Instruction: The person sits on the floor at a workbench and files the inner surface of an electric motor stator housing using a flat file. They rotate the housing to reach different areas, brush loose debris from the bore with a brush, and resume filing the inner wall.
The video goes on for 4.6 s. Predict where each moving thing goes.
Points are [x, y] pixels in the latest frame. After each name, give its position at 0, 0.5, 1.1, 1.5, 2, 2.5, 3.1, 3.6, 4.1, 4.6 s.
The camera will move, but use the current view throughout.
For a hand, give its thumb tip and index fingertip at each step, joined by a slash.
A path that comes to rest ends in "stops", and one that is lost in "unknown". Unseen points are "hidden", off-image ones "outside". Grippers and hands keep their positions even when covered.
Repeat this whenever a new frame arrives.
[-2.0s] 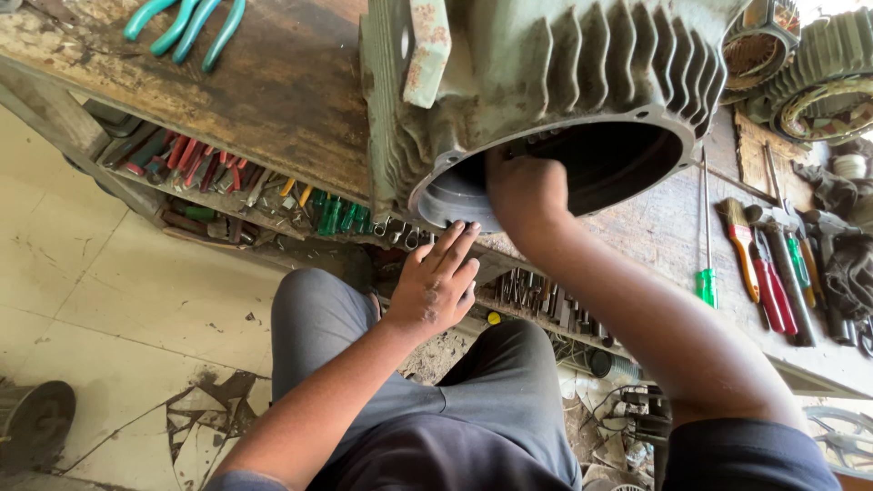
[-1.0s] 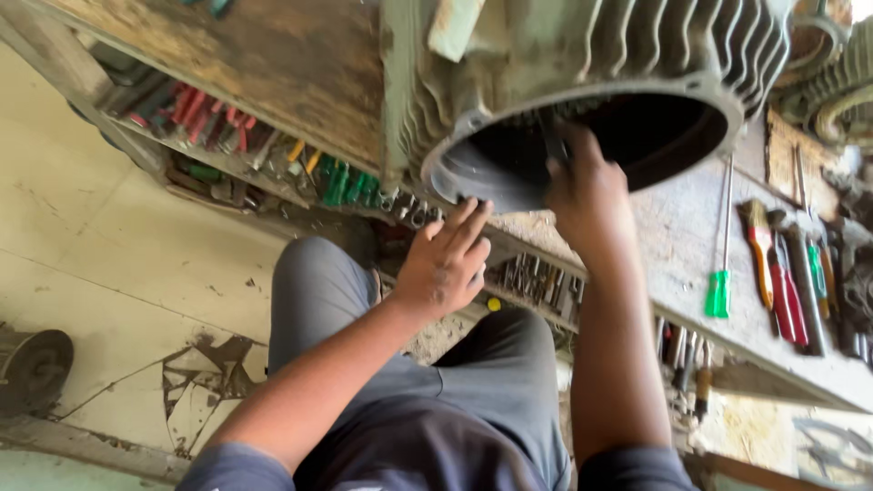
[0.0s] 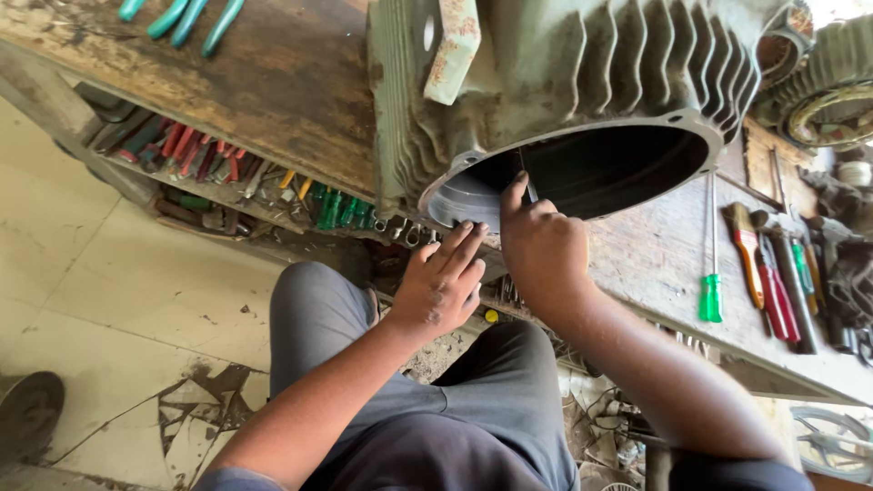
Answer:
flat metal file: [525, 175] [526, 177] [528, 179] [530, 180] [533, 182] [536, 184] [535, 195] [530, 189] [526, 158] [528, 168]
right hand: [524, 223]/[526, 173] [516, 204]/[513, 160] [522, 210]/[520, 169] [519, 204]/[521, 168] [530, 190]/[529, 150] [534, 173]/[535, 142] [537, 174]/[539, 145] [528, 172]/[530, 147] [524, 166]/[528, 141] [526, 188]/[531, 153]

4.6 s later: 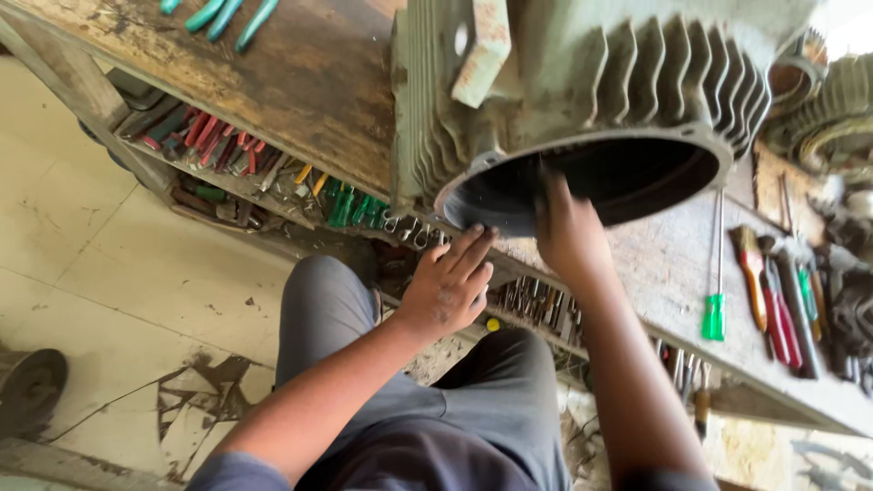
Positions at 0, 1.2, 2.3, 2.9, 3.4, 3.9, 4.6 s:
right hand: [539, 197]/[545, 162] [549, 238]/[546, 196] [550, 243]/[549, 183] [539, 255]/[545, 194] [543, 225]/[541, 171] [538, 219]/[538, 171] [527, 182]/[531, 132]

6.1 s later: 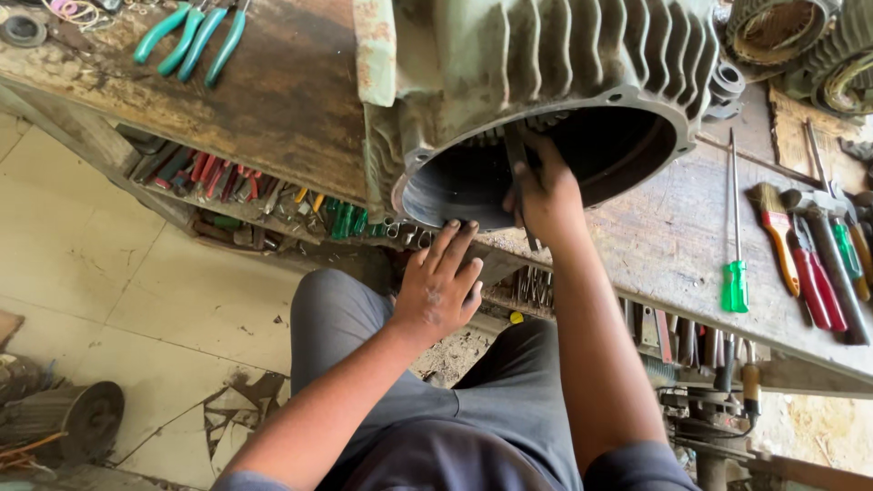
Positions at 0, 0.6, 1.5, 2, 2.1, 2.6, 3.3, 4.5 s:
flat metal file: [520, 177] [524, 168] [519, 173] [522, 179] [520, 172] [525, 175] [521, 171] [513, 153]
left hand: [476, 286]/[475, 262] [477, 286]/[474, 263] [477, 284]/[475, 263] [478, 284]/[477, 263] [478, 284]/[476, 264] [478, 284]/[475, 265] [477, 284]/[476, 263] [494, 295]/[491, 263]
right hand: [521, 172]/[521, 138] [535, 192]/[535, 156] [525, 214]/[530, 174] [529, 212]/[529, 178] [531, 205]/[533, 171] [535, 207]/[529, 172] [528, 193]/[526, 159] [530, 209]/[520, 151]

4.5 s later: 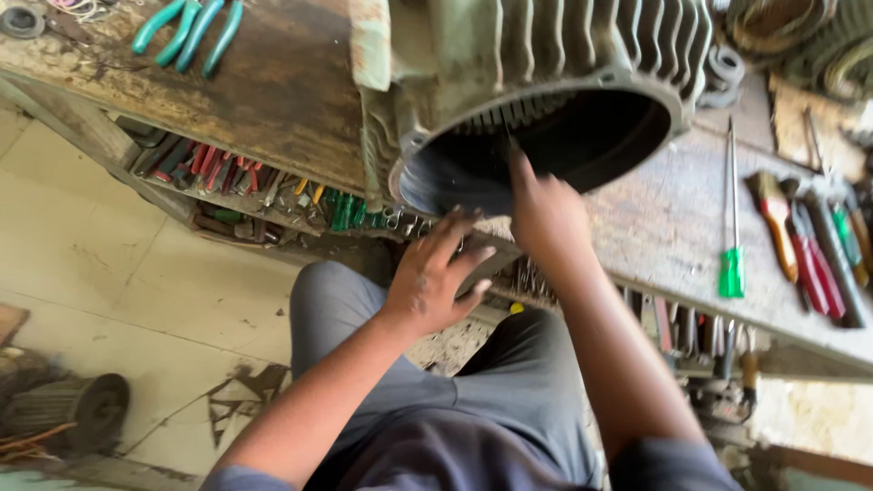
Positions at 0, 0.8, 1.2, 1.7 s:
flat metal file: [510, 142] [503, 139] [501, 134] [501, 122]
left hand: [492, 283]/[488, 252] outside [492, 282]/[489, 247] [484, 284]/[489, 248]
right hand: [527, 198]/[518, 140] [518, 200]/[512, 141] [509, 196]/[507, 135] [508, 185]/[501, 127]

